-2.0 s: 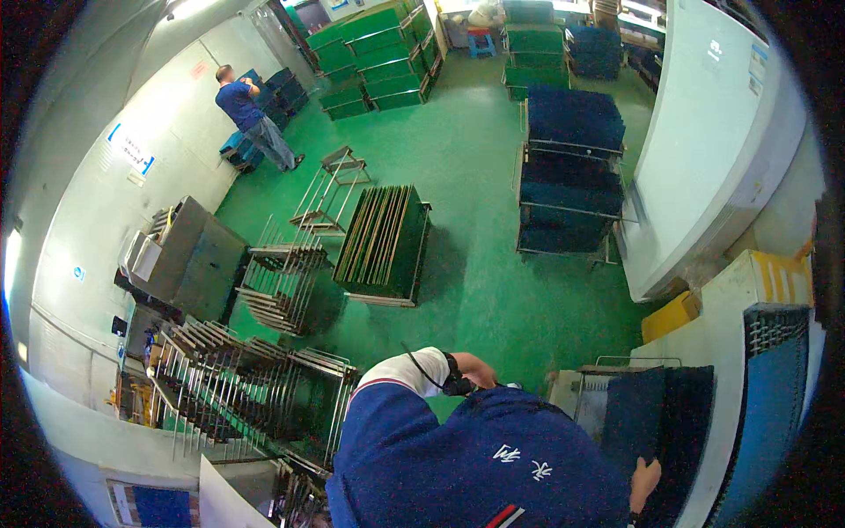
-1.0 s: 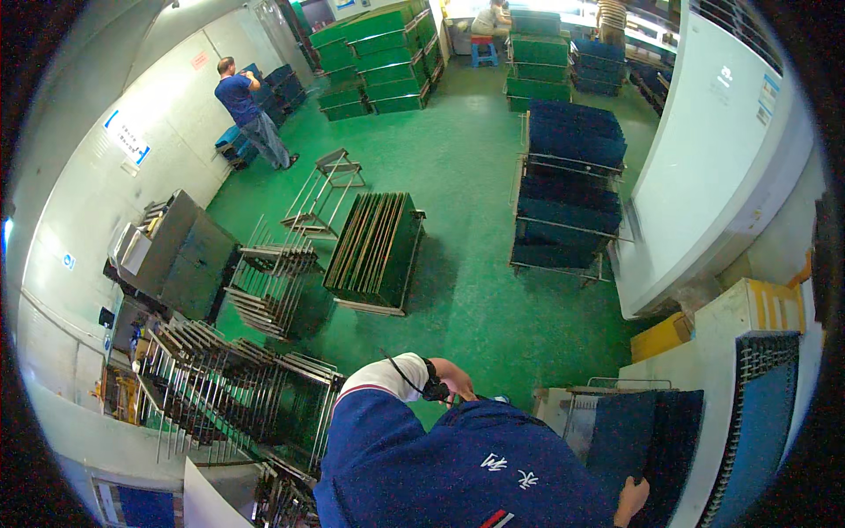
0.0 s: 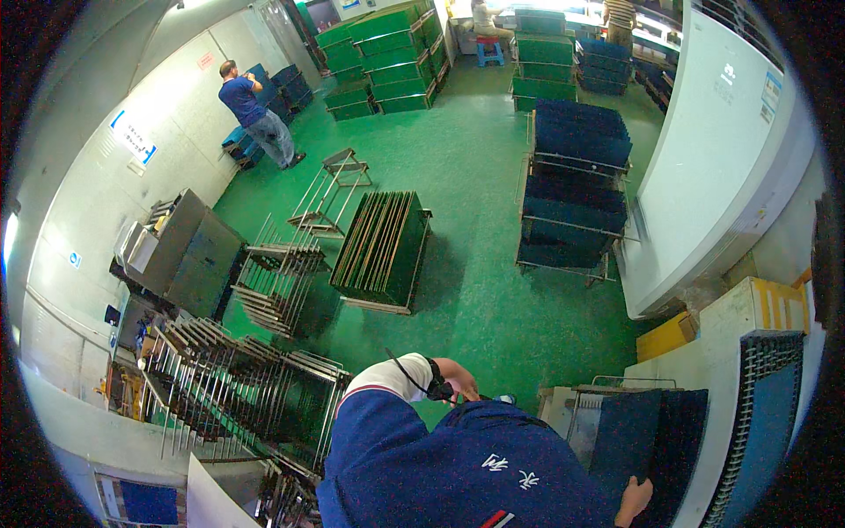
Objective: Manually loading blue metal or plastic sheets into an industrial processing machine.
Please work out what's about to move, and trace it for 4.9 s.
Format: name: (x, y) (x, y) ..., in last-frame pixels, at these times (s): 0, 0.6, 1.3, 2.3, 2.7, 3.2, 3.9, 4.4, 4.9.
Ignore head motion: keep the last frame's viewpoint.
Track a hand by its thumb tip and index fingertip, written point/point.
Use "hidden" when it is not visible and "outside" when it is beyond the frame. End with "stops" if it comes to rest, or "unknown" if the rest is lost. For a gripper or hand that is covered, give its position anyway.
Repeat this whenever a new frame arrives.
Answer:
blue sheet: (626, 440) (627, 440) (626, 443) (623, 445) (622, 445) (622, 446) (643, 452) (710, 480) (720, 475)
left hand: (481, 403)/(476, 406) (479, 405)/(475, 407) (478, 407)/(476, 407) (478, 406)/(472, 407) (476, 406)/(471, 406) (472, 405)/(469, 404) (468, 393)/(468, 396) (489, 397)/(487, 395) (503, 400)/(501, 396)
right hand: (635, 480)/(648, 481) (634, 481)/(646, 481) (635, 481)/(648, 481) (633, 480)/(646, 481) (630, 482)/(640, 481) (628, 482)/(639, 482) (649, 490)/(654, 494) outside (690, 520)/(690, 518)

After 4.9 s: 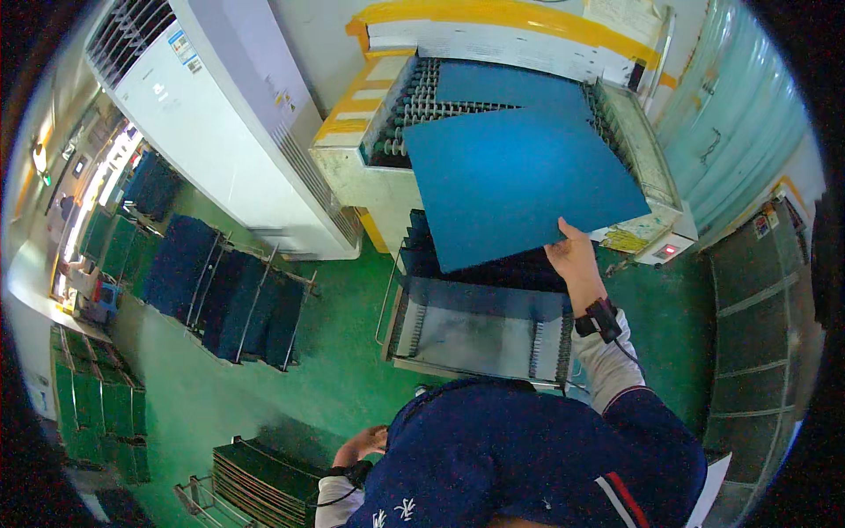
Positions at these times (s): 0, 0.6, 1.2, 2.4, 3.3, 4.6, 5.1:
blue sheet: (518, 182) (518, 156) (518, 148) (507, 151) stops
blue sheet: (482, 298) (482, 298) (482, 298) (482, 298) (465, 298) stops
left hand: (391, 435)/(392, 430) (390, 438)/(390, 429) (391, 449)/(393, 428) (396, 446)/(392, 432) (400, 439)/(398, 431) (390, 455)/(395, 435) (365, 438)/(374, 427)
right hand: (562, 217)/(561, 215) (524, 214)/(517, 219) (520, 206)/(517, 210) (510, 211)/(502, 218) (499, 289)/(503, 278) (503, 293)/(508, 279) (503, 291)/(511, 281)

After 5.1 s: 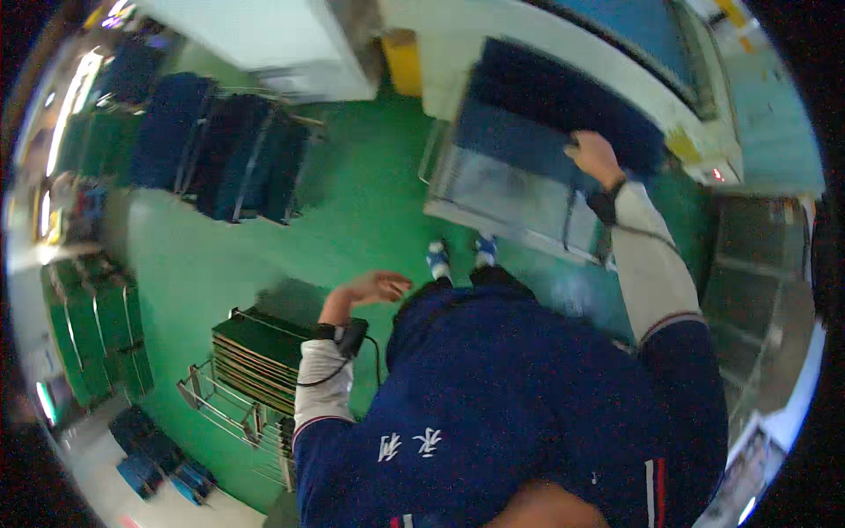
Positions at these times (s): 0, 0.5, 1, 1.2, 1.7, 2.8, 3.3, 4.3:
blue sheet: (522, 143) (519, 138) (524, 138) (526, 135) (569, 159) (567, 154) (570, 127) (614, 58)
left hand: (398, 298)/(407, 285) (411, 209)/(404, 198) (455, 161)/(432, 135) (451, 161)/(433, 134) (438, 162)/(421, 134) (423, 172)/(417, 172) (432, 173)/(424, 171) (428, 184)/(418, 165)
right hand: (569, 149)/(577, 141) (570, 149)/(576, 138) (569, 149)/(574, 142) (567, 154)/(570, 150) (561, 163)/(560, 160) (561, 170)/(564, 171) (599, 153)/(602, 150) (631, 127)/(625, 122)

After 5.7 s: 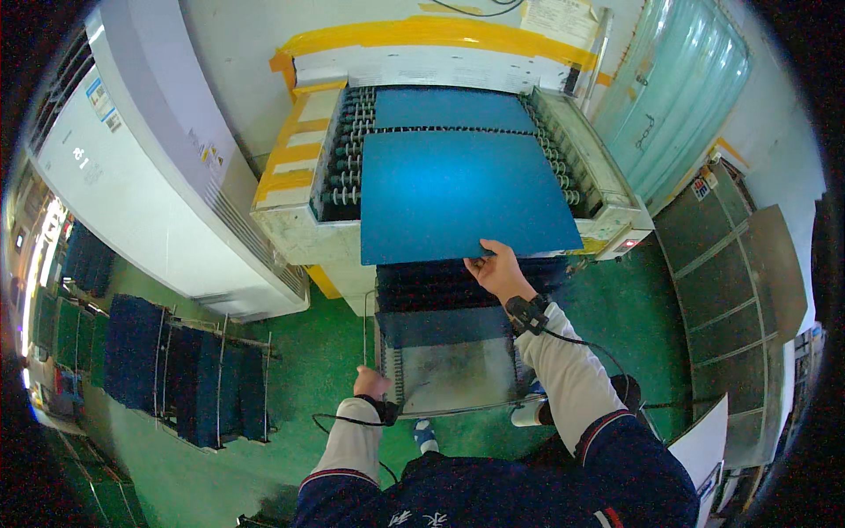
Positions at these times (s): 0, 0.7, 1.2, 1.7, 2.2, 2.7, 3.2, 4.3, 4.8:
blue sheet: (462, 194) (481, 193) (469, 190) stops
right hand: (484, 238)/(480, 240) (482, 233)/(476, 237) (488, 281)/(484, 285) (495, 318)/(492, 303) stops

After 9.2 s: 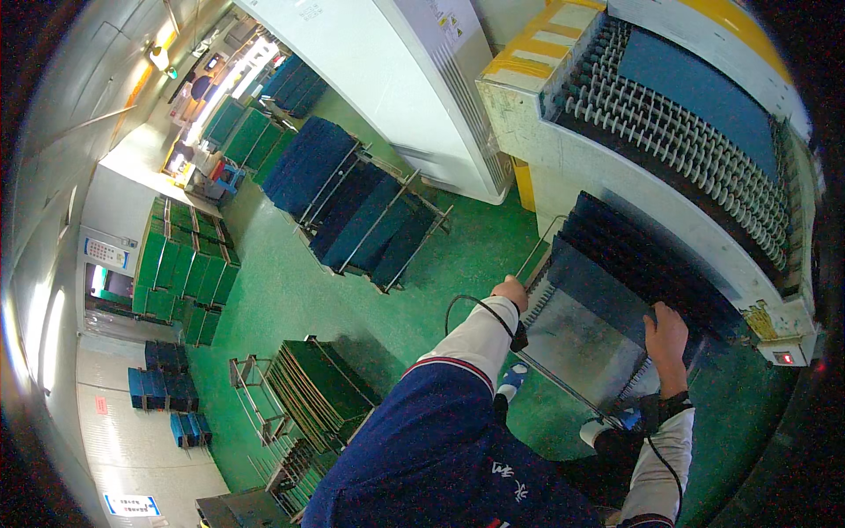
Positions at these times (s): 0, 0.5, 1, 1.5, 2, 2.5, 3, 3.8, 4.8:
blue sheet: (599, 288) (598, 289) (600, 281) (695, 230) (689, 199) (697, 168) (695, 158) (692, 150) (692, 150)
right hand: (649, 320)/(657, 307) (650, 318)/(659, 315) (666, 312)/(675, 307) (776, 313)/(775, 306) (718, 280)/(716, 277) (700, 243)/(693, 250) (694, 221)/(687, 230) (691, 222)/(679, 228) (655, 326)/(663, 316)

